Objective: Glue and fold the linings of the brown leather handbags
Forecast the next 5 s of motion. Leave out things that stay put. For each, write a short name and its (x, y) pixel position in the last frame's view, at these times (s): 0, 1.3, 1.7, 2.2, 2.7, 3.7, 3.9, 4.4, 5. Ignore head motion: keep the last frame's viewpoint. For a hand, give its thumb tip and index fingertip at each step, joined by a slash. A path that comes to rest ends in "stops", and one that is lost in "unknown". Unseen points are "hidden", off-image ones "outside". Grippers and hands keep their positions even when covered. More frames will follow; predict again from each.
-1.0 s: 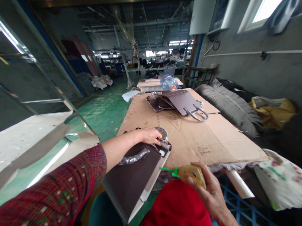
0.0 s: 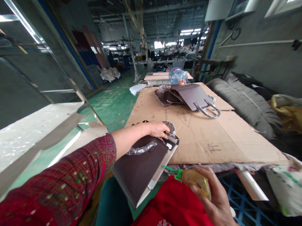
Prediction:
brown leather handbag: (143, 164) (145, 166) (144, 166) (141, 166) (141, 135) (142, 156) (140, 156) (140, 156) (139, 158)
glue bottle with green nozzle: (194, 181) (189, 194) (187, 199) (189, 190) (222, 182) (195, 163) (195, 160) stops
left hand: (167, 139)/(166, 138) (168, 139)/(166, 137) (168, 139)/(166, 138) (164, 137)/(163, 136) (148, 116)/(146, 116) (150, 140)/(151, 135) (149, 140)/(151, 137) (148, 142)/(149, 138) (145, 144)/(149, 139)
right hand: (193, 184)/(194, 173) (191, 200)/(191, 185) (188, 201)/(189, 185) (189, 193)/(190, 179) (222, 183)/(223, 170) (192, 161)/(194, 155) (194, 160)/(196, 156) (193, 157)/(195, 155) (194, 157)/(195, 152)

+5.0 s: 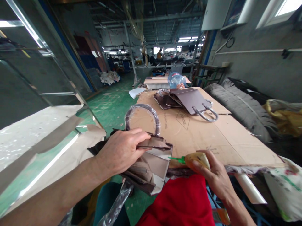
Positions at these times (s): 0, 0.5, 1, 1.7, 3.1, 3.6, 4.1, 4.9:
brown leather handbag: (140, 161) (140, 164) (140, 165) (137, 170) (134, 180) (132, 184) (132, 186) (134, 186)
glue bottle with green nozzle: (196, 161) (195, 163) (198, 167) (195, 169) (195, 177) (195, 183) (196, 184) (196, 188)
left hand: (146, 147)/(150, 142) (145, 148)/(150, 143) (145, 150)/(149, 146) (143, 154)/(148, 147) (137, 159)/(144, 153) (129, 165)/(140, 158) (123, 173)/(138, 163) (118, 179)/(135, 170)
right hand: (194, 160)/(194, 156) (193, 162)/(194, 159) (194, 164)/(195, 162) (194, 170)/(194, 165) (194, 178)/(192, 173) (194, 182)/(192, 177) (195, 184)/(195, 177) (195, 187)/(195, 180)

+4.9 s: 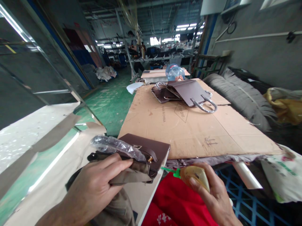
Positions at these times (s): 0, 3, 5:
glue bottle with green nozzle: (193, 177) (194, 196) (195, 186)
left hand: (115, 172)/(132, 163) (121, 177)/(132, 170) (129, 174)/(133, 167)
right hand: (192, 177)/(192, 170) (192, 193)/(192, 184) (192, 184)/(194, 175)

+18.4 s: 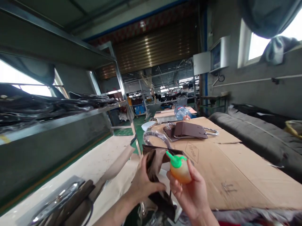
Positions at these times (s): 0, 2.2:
brown leather handbag: (160, 179) (158, 172)
left hand: (164, 183)/(152, 153) (161, 150)/(162, 148)

